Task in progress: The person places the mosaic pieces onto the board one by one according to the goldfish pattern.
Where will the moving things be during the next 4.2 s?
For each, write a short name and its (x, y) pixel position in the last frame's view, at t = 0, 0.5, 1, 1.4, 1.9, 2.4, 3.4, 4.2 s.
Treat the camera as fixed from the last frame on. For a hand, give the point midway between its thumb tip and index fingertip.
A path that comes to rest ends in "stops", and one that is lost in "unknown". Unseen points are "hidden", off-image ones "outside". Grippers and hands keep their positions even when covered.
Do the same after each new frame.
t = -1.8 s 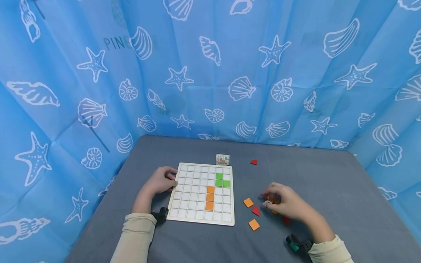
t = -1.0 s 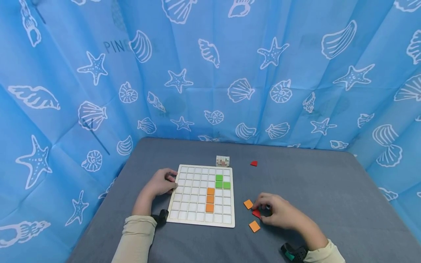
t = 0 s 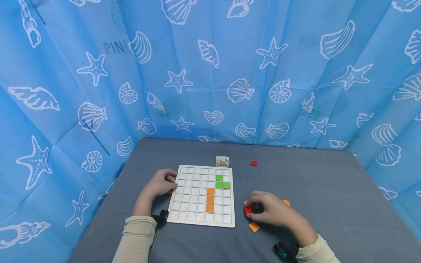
red quarter-circle tile: (248, 211) (226, 207) (219, 208) stops
right hand: (250, 213) (228, 210) (221, 211) (222, 211) (221, 210) (224, 208) (278, 199) (274, 199)

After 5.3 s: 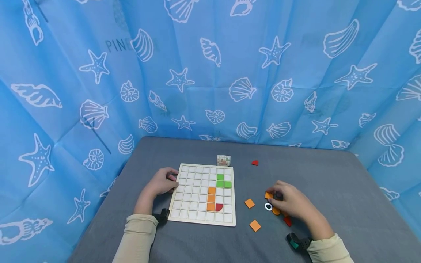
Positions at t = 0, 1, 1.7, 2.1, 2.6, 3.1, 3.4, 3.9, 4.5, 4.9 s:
orange square tile: (268, 195) (224, 191) (204, 205) stops
right hand: (271, 198) (226, 193) (207, 207) (207, 209) (206, 209) (205, 208) (205, 208) (208, 203) (239, 194) (264, 199)

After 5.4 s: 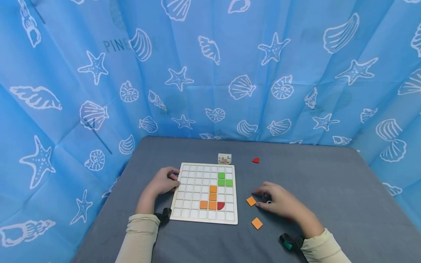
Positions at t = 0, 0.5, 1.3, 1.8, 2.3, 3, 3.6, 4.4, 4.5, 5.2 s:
orange square tile: (251, 201) (246, 199) (226, 193) (210, 197) (206, 196) stops
right hand: (258, 199) (250, 202) (230, 196) (215, 199) (210, 199) (208, 198) (207, 197) (224, 191) (230, 190) (254, 221)

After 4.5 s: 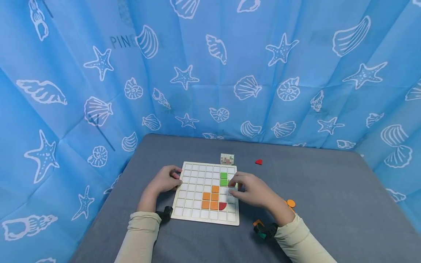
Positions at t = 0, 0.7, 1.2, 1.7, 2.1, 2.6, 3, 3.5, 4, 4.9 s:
orange square tile: (258, 222) (258, 222) (259, 225) (255, 222) (244, 211) (226, 197) (217, 194) (213, 194) (210, 192) (208, 190)
right hand: (233, 191) (256, 223) (261, 228) (257, 225) (245, 214) (228, 198) (219, 195) (215, 196) (213, 194) (210, 191)

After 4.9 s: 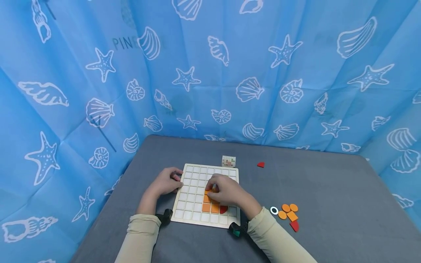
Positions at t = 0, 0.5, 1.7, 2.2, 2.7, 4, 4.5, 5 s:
red quarter-circle tile: (295, 226) (295, 226) (295, 226) (295, 226) (295, 226) (292, 226) (284, 227) (276, 227)
right hand: (211, 194) (211, 193) (270, 196) (294, 211) (298, 222) (294, 228) (286, 229) (277, 229)

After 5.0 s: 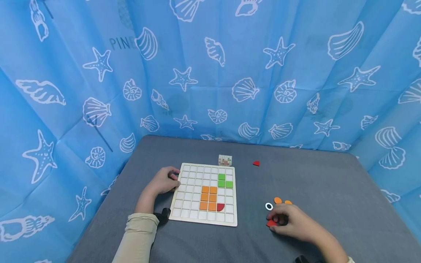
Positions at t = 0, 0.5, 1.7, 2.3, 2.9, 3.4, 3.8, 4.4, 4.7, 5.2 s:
red quarter-circle tile: (272, 223) (260, 217) (195, 199) (195, 201) stops
right hand: (272, 225) (261, 220) (199, 203) (198, 204) (198, 205) (198, 206) (199, 206) (199, 205) (199, 205) (206, 197)

